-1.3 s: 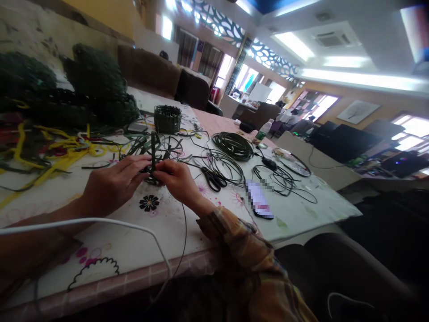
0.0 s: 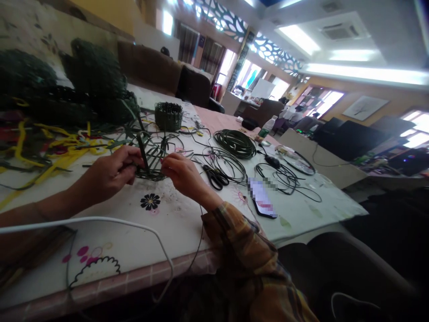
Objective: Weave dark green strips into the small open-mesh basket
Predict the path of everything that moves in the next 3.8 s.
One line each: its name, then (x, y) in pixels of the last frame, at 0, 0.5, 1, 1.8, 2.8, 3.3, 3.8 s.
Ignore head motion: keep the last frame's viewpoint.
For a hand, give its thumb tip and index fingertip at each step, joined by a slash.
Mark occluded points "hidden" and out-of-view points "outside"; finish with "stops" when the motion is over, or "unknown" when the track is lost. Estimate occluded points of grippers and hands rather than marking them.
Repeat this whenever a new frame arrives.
small open-mesh green basket: (151, 160) (150, 160) (148, 153) (145, 151) (140, 151) (136, 151) (144, 158)
long dark green strip: (202, 228) (201, 228) (198, 227) (190, 247) (121, 232) (77, 221) (165, 239)
left hand: (136, 167)/(141, 158) (137, 165)/(144, 158) (141, 163)/(134, 160) (139, 161)/(131, 157) (143, 171)/(149, 172) (139, 170)/(148, 171) (142, 176)/(152, 179)
right hand: (162, 168)/(163, 176) (163, 167)/(164, 174) (169, 155)/(169, 162) (163, 160)/(165, 158) (158, 167)/(153, 165) (150, 172)/(148, 162) (153, 167)/(152, 166)

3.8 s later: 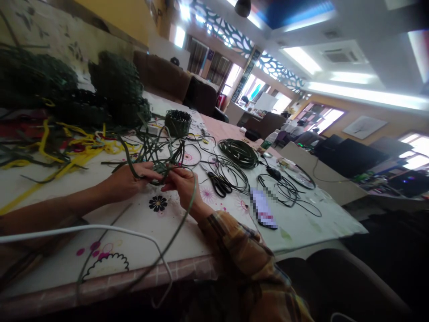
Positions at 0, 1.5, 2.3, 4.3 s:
long dark green strip: (172, 240) (216, 222) (182, 237) (63, 201)
left hand: (154, 178)/(162, 181) (152, 180)/(160, 185) (149, 174)/(153, 181) (164, 185)/(162, 188)
right hand: (165, 170)/(163, 169) (180, 164)/(177, 154) (178, 166)/(171, 167) (163, 172)/(161, 174)

